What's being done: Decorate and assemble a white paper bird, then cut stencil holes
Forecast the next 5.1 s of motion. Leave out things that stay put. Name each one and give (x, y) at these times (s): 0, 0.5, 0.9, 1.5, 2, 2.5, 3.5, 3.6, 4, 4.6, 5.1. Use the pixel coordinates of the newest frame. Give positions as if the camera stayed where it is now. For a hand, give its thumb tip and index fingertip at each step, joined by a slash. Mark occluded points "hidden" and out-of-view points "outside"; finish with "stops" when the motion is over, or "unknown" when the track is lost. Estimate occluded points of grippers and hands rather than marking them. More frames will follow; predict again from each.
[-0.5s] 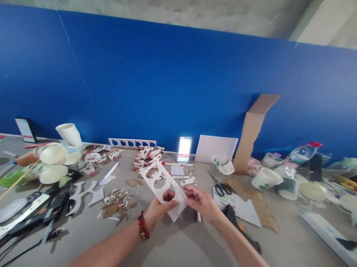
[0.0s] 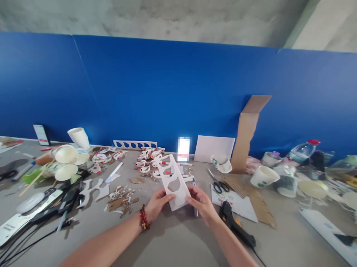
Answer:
white stencil strip with holes: (173, 182) (172, 178) (172, 179) (169, 177) (171, 177) (170, 177) (171, 176) (173, 176) (175, 175) (171, 206) (173, 197)
white bird-shaped cutout: hidden hidden hidden (178, 192) (181, 192) (181, 192) (186, 188) (186, 188) (186, 189) (204, 178) (201, 178)
left hand: (174, 195)/(176, 192) (173, 191)/(175, 190) (173, 191)/(175, 190) (173, 190)/(172, 191) (175, 191)/(176, 193) (175, 192)/(176, 194) (173, 190)/(175, 197) (174, 190)/(176, 196) (173, 187)/(174, 189) (166, 212)/(163, 218) (171, 199)/(166, 200)
right hand: (186, 196)/(183, 190) (185, 198)/(184, 181) (186, 199)/(181, 191) (188, 193)/(186, 192) (187, 193)/(189, 195) (187, 192)/(189, 195) (191, 188)/(193, 192) (191, 188)/(193, 192) (194, 188)/(195, 191) (209, 180)/(211, 182) (207, 180)/(208, 183)

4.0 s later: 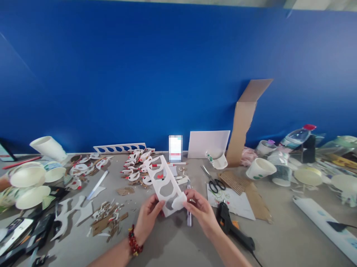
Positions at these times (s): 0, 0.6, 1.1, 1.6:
white stencil strip with holes: (166, 185) (164, 221) (166, 210) (167, 211)
white bird-shaped cutout: (179, 202) (199, 185) (196, 186) (190, 190)
left hand: (164, 200)/(166, 200) (158, 232)/(156, 236) (163, 215)/(159, 212) (168, 227)/(170, 208)
right hand: (187, 201)/(190, 202) (205, 188)/(207, 189) (202, 188)/(204, 190) (195, 192)/(198, 195)

